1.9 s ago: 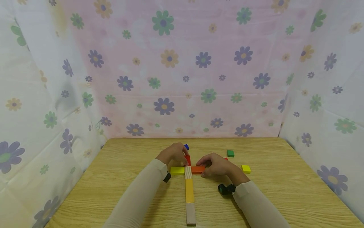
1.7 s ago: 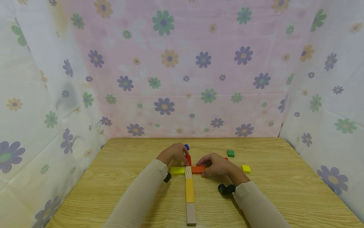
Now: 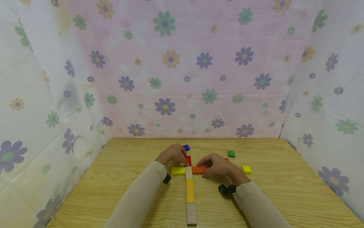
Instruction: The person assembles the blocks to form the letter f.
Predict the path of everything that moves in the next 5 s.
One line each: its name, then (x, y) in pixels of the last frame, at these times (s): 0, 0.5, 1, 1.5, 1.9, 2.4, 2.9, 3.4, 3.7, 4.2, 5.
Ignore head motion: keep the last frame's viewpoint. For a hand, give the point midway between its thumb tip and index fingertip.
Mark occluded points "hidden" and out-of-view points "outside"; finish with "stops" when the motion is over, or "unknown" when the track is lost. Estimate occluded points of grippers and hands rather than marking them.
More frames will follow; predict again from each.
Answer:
left hand: (191, 162) (190, 162) (188, 159) (180, 155) (176, 161) (176, 171) stops

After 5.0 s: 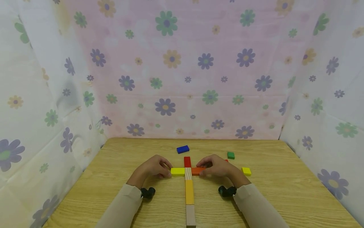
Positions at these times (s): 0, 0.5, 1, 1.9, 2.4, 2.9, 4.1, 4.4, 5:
blue rectangular block: (183, 149) (183, 149) (183, 149) (185, 150) (192, 150) stops
right hand: (202, 171) (200, 162) (195, 152) (191, 151) (197, 151) (199, 150) (198, 151) stops

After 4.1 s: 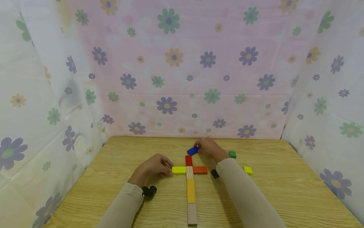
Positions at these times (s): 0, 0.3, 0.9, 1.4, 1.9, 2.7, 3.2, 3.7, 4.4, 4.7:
right hand: (200, 150) (199, 149) (198, 150) (198, 150) (198, 150) (199, 149) (201, 149) (206, 149) (223, 142) (230, 144)

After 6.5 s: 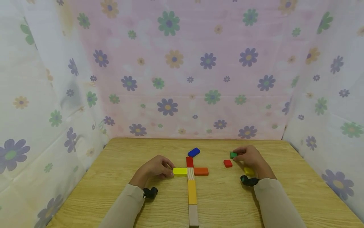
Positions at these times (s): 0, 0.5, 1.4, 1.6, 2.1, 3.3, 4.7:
small green square block: (234, 155) (234, 154) (233, 153) (232, 152) (226, 150) (212, 149) (203, 149)
right hand: (237, 156) (237, 155) (236, 153) (235, 153) (229, 151) (215, 150) (206, 151)

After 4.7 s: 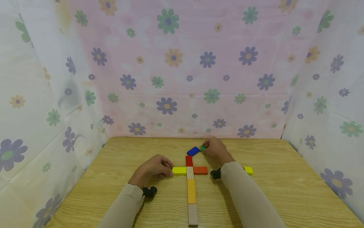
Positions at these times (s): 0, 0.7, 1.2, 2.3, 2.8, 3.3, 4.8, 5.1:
right hand: (206, 150) (206, 150) (206, 150) (209, 147) (213, 147) (220, 150) (229, 162) (230, 162)

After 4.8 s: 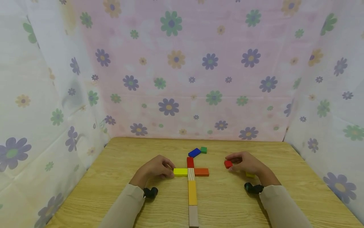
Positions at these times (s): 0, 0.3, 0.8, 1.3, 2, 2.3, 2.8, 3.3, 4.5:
small red square block: (228, 164) (228, 164) (228, 164) (228, 163) (228, 160) (227, 158) (222, 155) (218, 152) (213, 152)
right hand: (231, 164) (231, 164) (232, 164) (231, 164) (232, 161) (230, 159) (226, 157) (222, 155) (218, 155)

